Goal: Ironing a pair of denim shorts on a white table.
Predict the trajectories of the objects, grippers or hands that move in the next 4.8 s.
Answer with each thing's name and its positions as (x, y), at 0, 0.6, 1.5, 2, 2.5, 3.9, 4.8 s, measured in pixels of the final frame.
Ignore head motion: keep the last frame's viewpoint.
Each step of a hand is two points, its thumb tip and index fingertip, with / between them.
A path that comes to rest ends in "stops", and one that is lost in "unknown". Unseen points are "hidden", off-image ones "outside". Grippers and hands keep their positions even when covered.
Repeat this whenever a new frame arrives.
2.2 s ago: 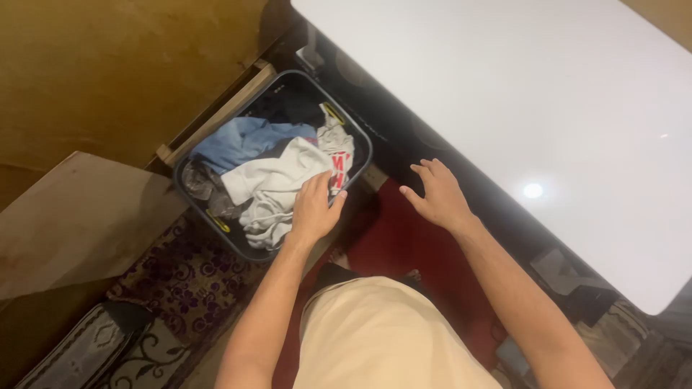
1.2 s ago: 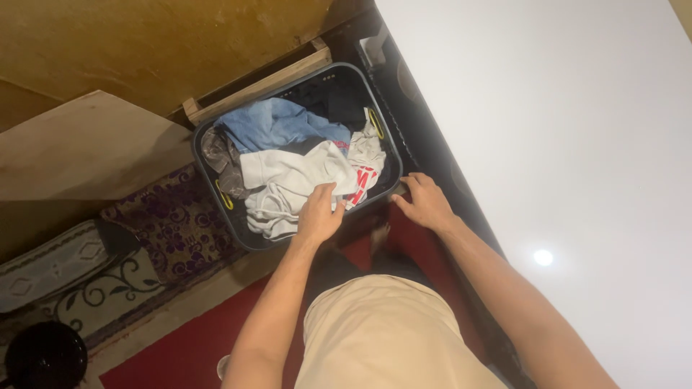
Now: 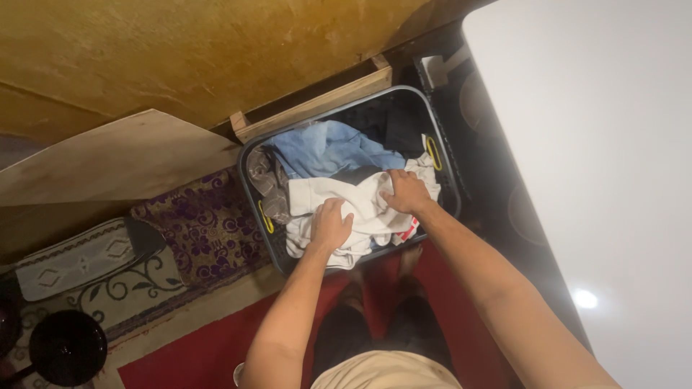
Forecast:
blue denim shorts: (330, 149) (330, 149) (356, 148) (442, 159) (604, 176) outside outside
white garment: (351, 214) (349, 232) (365, 226) (286, 172) stops
left hand: (351, 216)/(342, 201) (337, 194)/(323, 172) (361, 156)/(363, 157) (422, 156)/(431, 156) (425, 182)/(418, 159) (491, 141)/(492, 101) (563, 64)/(580, 48)
right hand: (382, 195)/(390, 170) (377, 225)/(372, 205) (397, 199)/(402, 182) (426, 169)/(433, 166) (500, 119)/(498, 125) (539, 113)/(540, 104) outside

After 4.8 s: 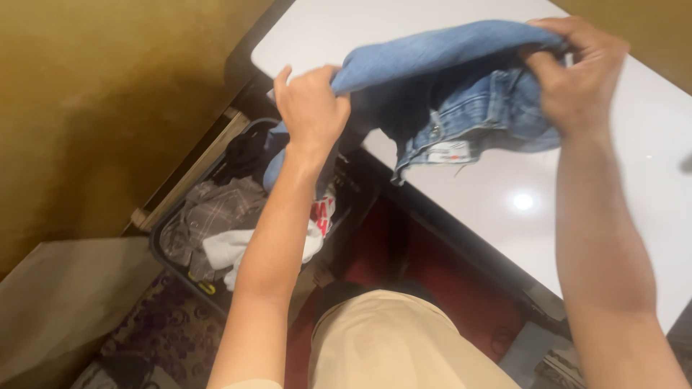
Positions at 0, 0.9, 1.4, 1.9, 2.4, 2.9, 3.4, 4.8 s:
blue denim shorts: (438, 92) (515, 137) (508, 140) (555, 111) (517, 122) (547, 114) (547, 97) (527, 130)
left hand: (338, 86)/(342, 70) (499, 179)/(492, 155) (459, 147)/(442, 113) (489, 65)/(474, 37) (513, 133)/(493, 91) (526, 145)/(538, 137) (520, 107)/(527, 98) (465, 128)/(461, 91)
right hand: (536, 57)/(528, 34) (573, 220)/(565, 200) (556, 177)/(589, 170) (686, 104)/outside (609, 186)/(625, 192) (605, 192)/(605, 182) (610, 155)/(622, 147) (548, 215)/(574, 192)

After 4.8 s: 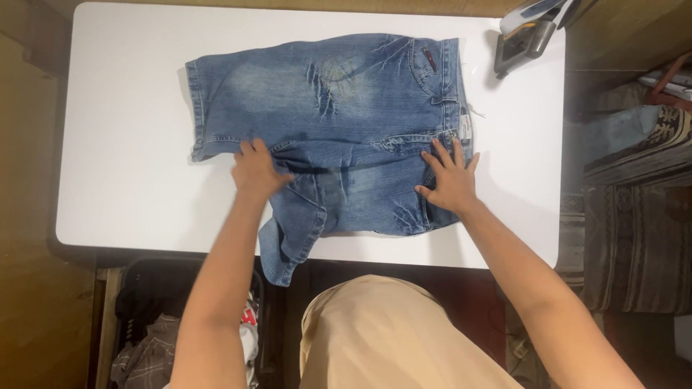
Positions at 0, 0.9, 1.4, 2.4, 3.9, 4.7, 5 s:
blue denim shorts: (341, 138) (342, 137) (347, 134) (353, 96) (347, 175) (354, 89) (344, 103)
left hand: (287, 176)/(257, 144) (324, 206)/(314, 187) (303, 232)/(305, 206) (249, 47)/(232, 21) (299, 136)/(289, 110) (266, 2)/outside (331, 111)/(316, 89)
right hand: (417, 191)/(425, 155) (404, 228)/(414, 185) (426, 191)/(422, 181) (455, 32)/(471, 2) (444, 131)/(451, 101) (481, 16)/outside (455, 90)/(466, 64)

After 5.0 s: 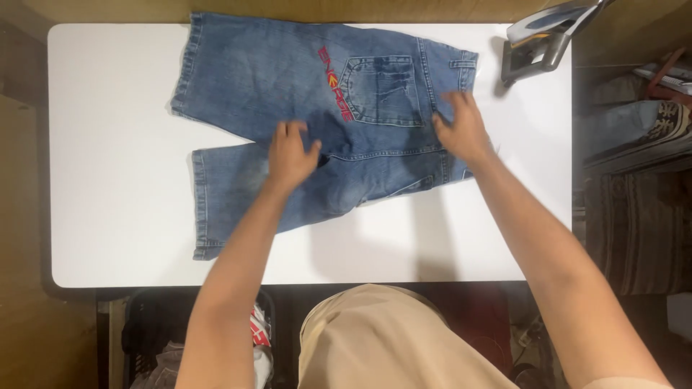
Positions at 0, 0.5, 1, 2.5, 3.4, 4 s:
blue denim shorts: (330, 135) (329, 142) (334, 129) (345, 150) (334, 146) (332, 146)
left hand: (317, 143)/(301, 123) (309, 207)/(301, 189) (283, 164)/(274, 151) (256, 202)/(243, 194) (231, 211)/(240, 193) (197, 181)/(184, 182)
right hand: (437, 116)/(446, 91) (467, 181)/(473, 167) (484, 153)/(488, 141) (388, 256)/(388, 216) (397, 215)/(395, 198) (397, 218)/(399, 201)

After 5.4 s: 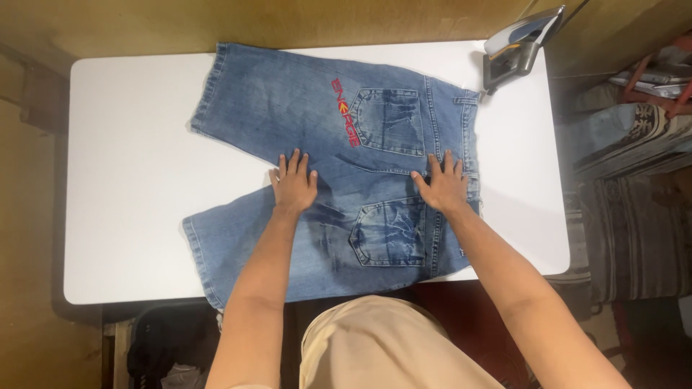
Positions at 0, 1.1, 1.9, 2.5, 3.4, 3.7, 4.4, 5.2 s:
blue denim shorts: (341, 173) (333, 165) (338, 156) (351, 166) stops
metal clothes iron: (516, 54) (516, 54) (516, 54) (516, 54) (488, 88) (419, 131) (405, 142) (413, 140)
left hand: (315, 173)/(305, 154) (329, 195)/(295, 153) (337, 169)/(313, 143) (482, 99)/(473, 86) (472, 93)/(475, 80) (358, 155)/(334, 126) (370, 174)/(327, 133) (369, 179)/(319, 141)
right hand: (413, 174)/(433, 153) (390, 194)/(424, 152) (407, 184)/(427, 162) (501, 95)/(512, 84) (509, 79)/(503, 75) (427, 100)/(426, 110) (386, 135)/(395, 127) (399, 147)/(416, 137)

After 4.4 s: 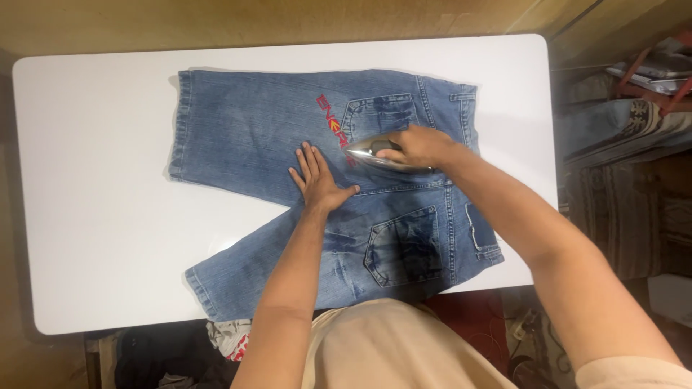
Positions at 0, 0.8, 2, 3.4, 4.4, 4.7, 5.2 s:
metal clothes iron: (394, 153) (403, 151) (363, 147) (388, 129) (410, 131) (405, 108) (410, 133)
left hand: (360, 190)/(310, 148) (358, 195)/(302, 157) (351, 187)/(300, 138) (354, 185)/(300, 136) (369, 147)/(349, 117) stops
right hand: (378, 157)/(386, 143) (393, 169)/(407, 154) (350, 137)/(363, 134) (383, 105)/(398, 109) (409, 110)/(417, 122) (404, 83)/(412, 98) (410, 114)/(418, 127)

